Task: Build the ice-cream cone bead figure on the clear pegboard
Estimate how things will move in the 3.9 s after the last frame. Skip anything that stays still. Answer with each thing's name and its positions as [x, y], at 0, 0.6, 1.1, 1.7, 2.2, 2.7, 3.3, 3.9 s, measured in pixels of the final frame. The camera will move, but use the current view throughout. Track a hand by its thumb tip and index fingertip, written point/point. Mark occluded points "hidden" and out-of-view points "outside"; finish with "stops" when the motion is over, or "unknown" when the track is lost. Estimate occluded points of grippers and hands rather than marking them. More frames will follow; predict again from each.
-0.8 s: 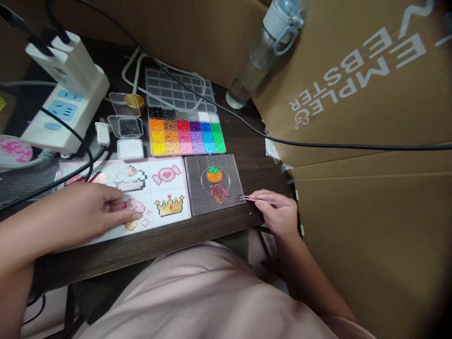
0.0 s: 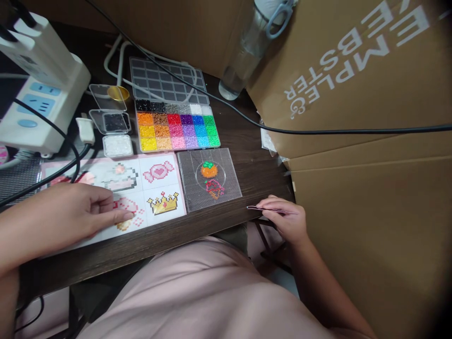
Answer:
pink tweezers: [273, 210] [272, 209] [272, 205] [231, 130] [235, 129] [240, 135] [237, 134] [232, 135]
right hand: [261, 209]/[262, 211] [260, 209]/[260, 210] [262, 205]/[262, 209] [219, 130]/[218, 133] [224, 124]/[224, 129] [224, 134]/[226, 139] [223, 132]/[227, 137] [217, 136]/[221, 137]

